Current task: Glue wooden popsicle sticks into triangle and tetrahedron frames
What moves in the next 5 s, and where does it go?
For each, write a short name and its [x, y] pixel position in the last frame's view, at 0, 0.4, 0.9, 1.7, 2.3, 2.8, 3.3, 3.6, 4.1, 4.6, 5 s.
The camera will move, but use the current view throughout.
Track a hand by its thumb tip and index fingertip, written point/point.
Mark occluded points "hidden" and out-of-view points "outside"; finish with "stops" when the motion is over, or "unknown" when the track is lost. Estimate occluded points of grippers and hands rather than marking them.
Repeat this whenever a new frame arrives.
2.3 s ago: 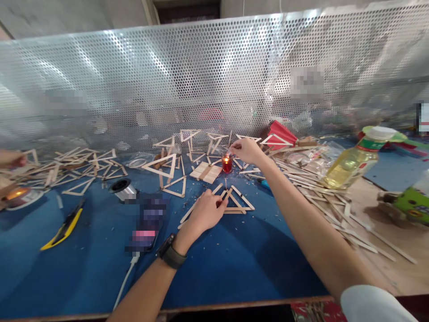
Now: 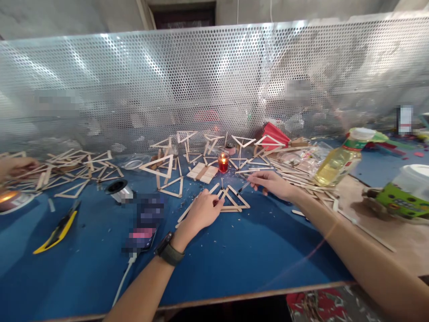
wooden popsicle stick: [214, 188] [214, 188] [214, 188] [214, 188] [214, 188] [214, 188] [214, 188] [212, 183] [205, 176] [212, 178] [215, 181]
left hand: [223, 199]/[215, 211] [223, 198]/[216, 211] [225, 198]/[217, 211] [224, 198]/[216, 211] [224, 198]/[215, 211] [224, 198]/[214, 211] [225, 197]/[214, 210] [220, 190]/[214, 197] [210, 180]/[207, 181] [219, 176]/[219, 176] [223, 181]/[221, 182]
right hand: [247, 179]/[248, 185] [244, 182]/[245, 188] [244, 183]/[246, 188] [244, 186]/[246, 189] [246, 189]/[245, 189] [253, 184]/[248, 185] [249, 184]/[249, 186] [250, 184]/[250, 187] [239, 187]/[243, 195] [221, 190]/[223, 196] [224, 195]/[227, 200]

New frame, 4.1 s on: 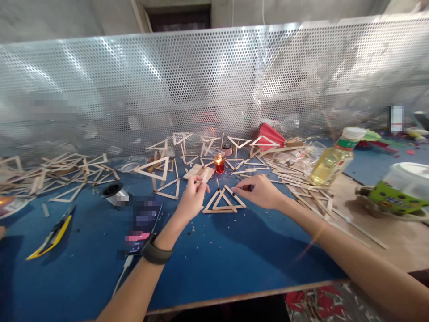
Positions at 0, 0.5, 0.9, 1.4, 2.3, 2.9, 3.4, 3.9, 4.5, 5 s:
wooden popsicle stick: [200, 178] [208, 180] [210, 183] [225, 179] [230, 183] [231, 184] [231, 187] [231, 189] [231, 192] [231, 193]
wooden popsicle stick: [211, 200] [211, 200] [213, 198] [216, 196] [217, 192] stops
left hand: [206, 181]/[204, 183] [214, 178]/[215, 178] [219, 183]/[217, 184] [223, 196]/[223, 199] [222, 202]/[223, 202] [224, 206]/[224, 209] [225, 207]/[223, 209] [225, 206]/[220, 194] stops
right hand: [234, 189]/[239, 195] [217, 192]/[219, 198] [220, 196]/[223, 201] [231, 187]/[231, 192] [232, 190]/[231, 192] [233, 191]/[233, 193] [233, 192]/[232, 195] [234, 193]/[232, 196] [234, 195]/[231, 200] [234, 195]/[231, 199]

